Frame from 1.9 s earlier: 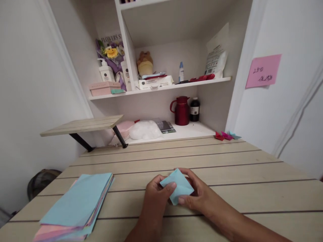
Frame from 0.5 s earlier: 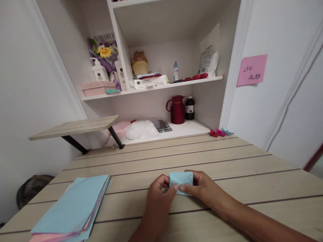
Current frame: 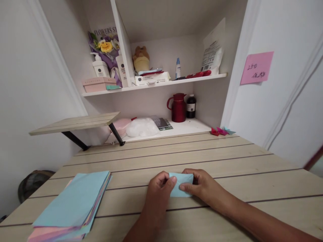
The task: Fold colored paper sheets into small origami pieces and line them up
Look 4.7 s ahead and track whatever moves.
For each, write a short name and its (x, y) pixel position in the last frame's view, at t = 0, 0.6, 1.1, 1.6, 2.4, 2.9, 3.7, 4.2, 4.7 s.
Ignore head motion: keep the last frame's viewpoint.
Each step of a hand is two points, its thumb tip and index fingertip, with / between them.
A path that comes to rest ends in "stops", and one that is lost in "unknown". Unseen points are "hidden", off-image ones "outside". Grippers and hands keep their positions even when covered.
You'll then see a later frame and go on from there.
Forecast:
light blue folded origami paper: (181, 184) (177, 184) (182, 184) (182, 182) (178, 183) (186, 180) (184, 180) (177, 180) (182, 187)
left hand: (176, 178)/(173, 187) (157, 179)/(167, 172) (167, 192)/(182, 189) (175, 186)/(178, 188) (161, 181)/(165, 170) (193, 210)/(185, 183) (193, 209)/(188, 184) (183, 197)/(186, 185) (184, 202)/(191, 194)
right hand: (180, 187)/(187, 188) (183, 183)/(186, 192) (194, 187)/(185, 186) (188, 182)/(194, 188) (188, 182)/(180, 181) (192, 175)/(185, 177) (193, 179)/(194, 178) (186, 183)/(185, 179) (185, 181)/(181, 179)

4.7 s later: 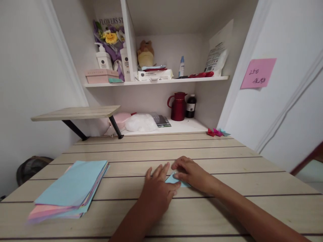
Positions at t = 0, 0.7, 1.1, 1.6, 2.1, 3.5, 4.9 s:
light blue folded origami paper: (175, 179) (174, 181) (173, 182) (175, 185) (175, 176) (173, 169) (174, 167)
left hand: (175, 192)/(182, 186) (176, 192)/(182, 192) (178, 189)/(183, 190) (160, 173)/(168, 174) (156, 165)/(158, 162) (170, 173)/(170, 175) (170, 168)/(169, 174)
right hand: (178, 174)/(174, 172) (179, 181)/(174, 175) (180, 181)/(178, 180) (180, 183)/(178, 178) (175, 173)/(180, 171) (179, 173)/(176, 169) (175, 165)/(179, 177)

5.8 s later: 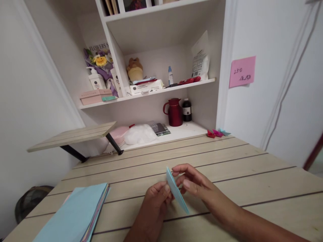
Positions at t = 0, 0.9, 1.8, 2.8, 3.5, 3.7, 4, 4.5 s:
light blue folded origami paper: (176, 190) (180, 189) (183, 200) (184, 205) stops
left hand: (171, 185)/(170, 199) (173, 186)/(175, 195) (177, 193)/(174, 193) (173, 202)/(179, 204) (179, 219)/(188, 213) (180, 212)/(186, 211) (182, 218)/(179, 211) (176, 205)/(179, 209)
right hand: (183, 181)/(176, 172) (181, 197)/(174, 185) (188, 194)/(186, 193) (191, 195)/(190, 198) (190, 202)/(187, 201) (189, 202)/(184, 205) (196, 221)/(184, 206) (185, 198)/(186, 202)

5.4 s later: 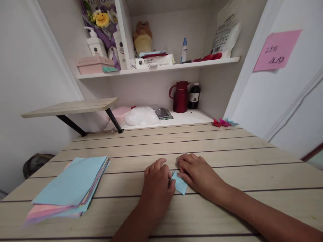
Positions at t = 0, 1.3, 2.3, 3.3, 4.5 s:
light blue folded origami paper: (179, 183) (178, 182) (180, 179) (175, 167) (181, 165)
left hand: (169, 182)/(172, 180) (165, 194)/(171, 179) (176, 180)/(173, 173) (176, 172)/(164, 153) (173, 168)/(182, 168)
right hand: (180, 173)/(182, 173) (176, 176)/(183, 178) (181, 169)/(180, 172) (180, 164)/(181, 166) (181, 166)/(178, 166)

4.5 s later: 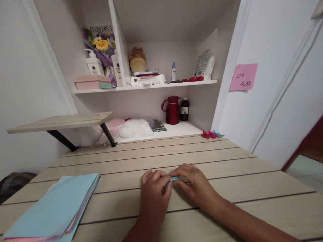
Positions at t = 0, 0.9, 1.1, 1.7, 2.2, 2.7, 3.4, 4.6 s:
light blue folded origami paper: (174, 179) (171, 174) (174, 175) (174, 185) (172, 186) (173, 185) (172, 186) (174, 188)
left hand: (167, 183)/(175, 183) (166, 179)/(167, 178) (167, 178)/(170, 181) (165, 186)/(168, 193) (167, 194)/(172, 192) (167, 186)/(168, 192) (168, 187)/(166, 189) (177, 201)/(174, 179)
right hand: (175, 181)/(172, 181) (173, 178)/(183, 178) (172, 179)/(179, 179) (181, 189)/(176, 187) (179, 190)/(177, 190) (176, 183)/(178, 188) (174, 184)/(179, 185) (195, 213)/(182, 188)

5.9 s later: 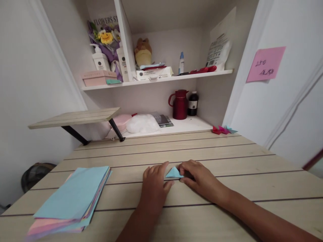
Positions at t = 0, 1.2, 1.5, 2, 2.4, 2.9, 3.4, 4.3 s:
light blue folded origami paper: (174, 173) (176, 174) (178, 178) (169, 169) (178, 176) (180, 180) (179, 179) (181, 177)
left hand: (170, 183)/(169, 165) (172, 176)/(170, 172) (177, 178)/(178, 176) (169, 166)/(169, 171) (175, 173)/(179, 173) (176, 172)/(182, 173) (175, 171)/(182, 171) (175, 170)/(182, 170)
right hand: (183, 179)/(183, 178) (179, 173)/(176, 162) (179, 177)/(173, 165) (183, 175)/(174, 167) (181, 176)/(175, 165) (183, 178)/(174, 170) (183, 182)/(174, 170) (182, 175)/(183, 177)

